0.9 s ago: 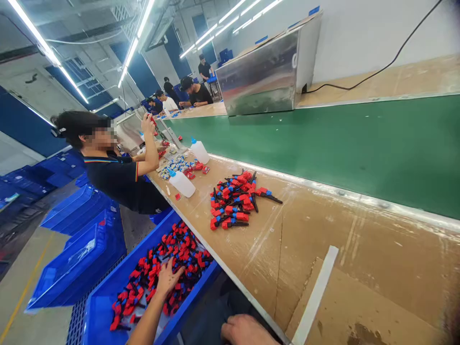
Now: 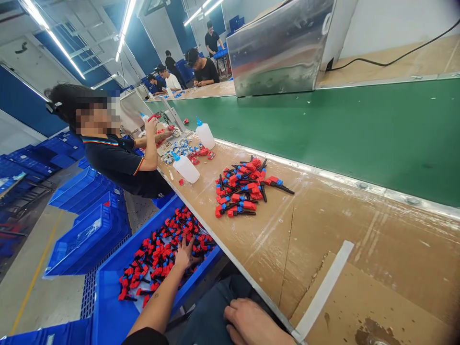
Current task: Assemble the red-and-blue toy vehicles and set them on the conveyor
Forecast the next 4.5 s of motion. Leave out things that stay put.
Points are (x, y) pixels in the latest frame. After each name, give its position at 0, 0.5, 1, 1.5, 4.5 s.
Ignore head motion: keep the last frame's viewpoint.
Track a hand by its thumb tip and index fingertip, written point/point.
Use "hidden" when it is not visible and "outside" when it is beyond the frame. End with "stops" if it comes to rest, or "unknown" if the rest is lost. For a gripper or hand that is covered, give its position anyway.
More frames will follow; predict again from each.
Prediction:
left hand: (199, 257)/(194, 238) (195, 251)/(192, 239) (196, 250)/(191, 237) (186, 241)/(183, 228) unknown

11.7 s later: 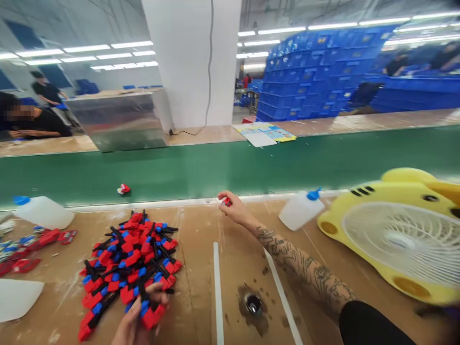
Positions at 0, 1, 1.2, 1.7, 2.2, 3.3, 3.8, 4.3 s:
red toy vehicle body with windows: (226, 201) (264, 240) (261, 238) (259, 237) (250, 251) (218, 198) (223, 188) (226, 181)
red toy vehicle body with windows: (124, 190) (124, 190) (124, 190) (124, 190) (124, 190) (124, 190) (124, 190) (153, 202)
red-and-blue toy part with black barrel: (147, 309) (221, 311) (219, 313) (223, 314) (206, 248) (211, 190) (221, 183) (230, 177)
left hand: (144, 301)/(156, 287) (251, 313)/(274, 324) (254, 313)/(280, 326) (250, 310)/(278, 321) (239, 262)/(231, 240) (230, 201)/(215, 182) (214, 181)/(210, 179) (220, 238)/(216, 219)
right hand: (220, 205)/(219, 196) (280, 246)/(270, 235) (278, 243)/(270, 234) (280, 246)/(273, 232) (273, 274)/(266, 239) (237, 226)/(243, 207) (216, 196)/(217, 196) (167, 189)/(168, 184)

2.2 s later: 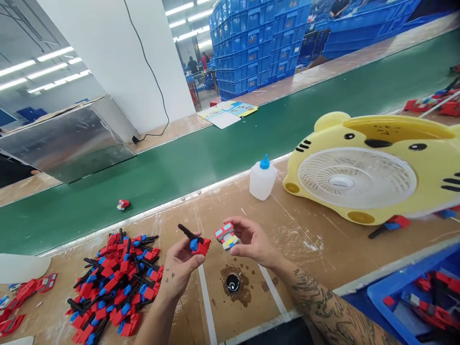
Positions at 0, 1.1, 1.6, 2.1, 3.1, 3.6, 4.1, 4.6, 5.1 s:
red toy vehicle body with windows: (227, 236) (197, 194) (202, 182) (206, 174) stops
red toy vehicle body with windows: (123, 204) (123, 204) (123, 204) (151, 214) (222, 238) (229, 237) (226, 235) (230, 230) (228, 232)
red-and-blue toy part with black barrel: (198, 244) (191, 188) (201, 177) (208, 168) stops
red-and-blue toy part with black barrel: hidden hidden hidden hidden outside outside (209, 312) (237, 295) (197, 255)
left hand: (203, 254)/(198, 235) (195, 196)/(178, 183) (185, 180)/(181, 179) (196, 234)/(190, 217) outside/(125, 342) outside (209, 318)/(215, 301) (227, 300)/(245, 299) (202, 264)/(198, 246)
right hand: (230, 255)/(225, 224) (203, 219)/(205, 199) (173, 198)/(176, 197) (140, 203)/(140, 198) (233, 223)/(225, 223) (234, 221)/(223, 227) (231, 232)/(221, 221) (234, 229)/(225, 221) (229, 241)/(224, 223)

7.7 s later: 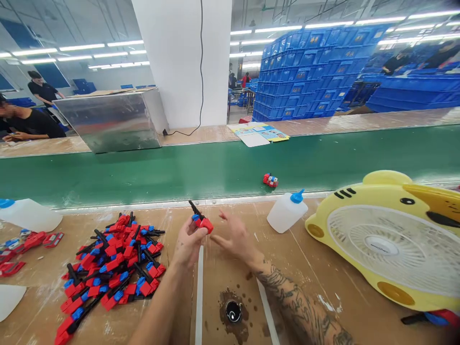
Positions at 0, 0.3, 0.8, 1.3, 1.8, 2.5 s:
red toy vehicle body with windows: (206, 226) (192, 239) (209, 219) (213, 195) (216, 183) (245, 175)
red-and-blue toy part with black barrel: (197, 218) (205, 230) (220, 213) (217, 174) (219, 178) (247, 173)
left hand: (206, 228)/(202, 216) (185, 241)/(205, 212) (206, 218)/(221, 201) (221, 185)/(217, 175) (220, 190)/(210, 175) (220, 247)/(222, 244)
right hand: (214, 233)/(219, 210) (233, 220)/(233, 213) (233, 223)/(230, 221) (235, 220)/(234, 219) (236, 216)/(234, 219) (234, 216)/(237, 219)

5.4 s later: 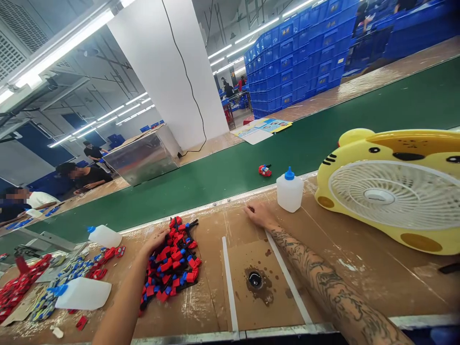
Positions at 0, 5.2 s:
right hand: (246, 208)/(248, 214) (247, 218)/(251, 221)

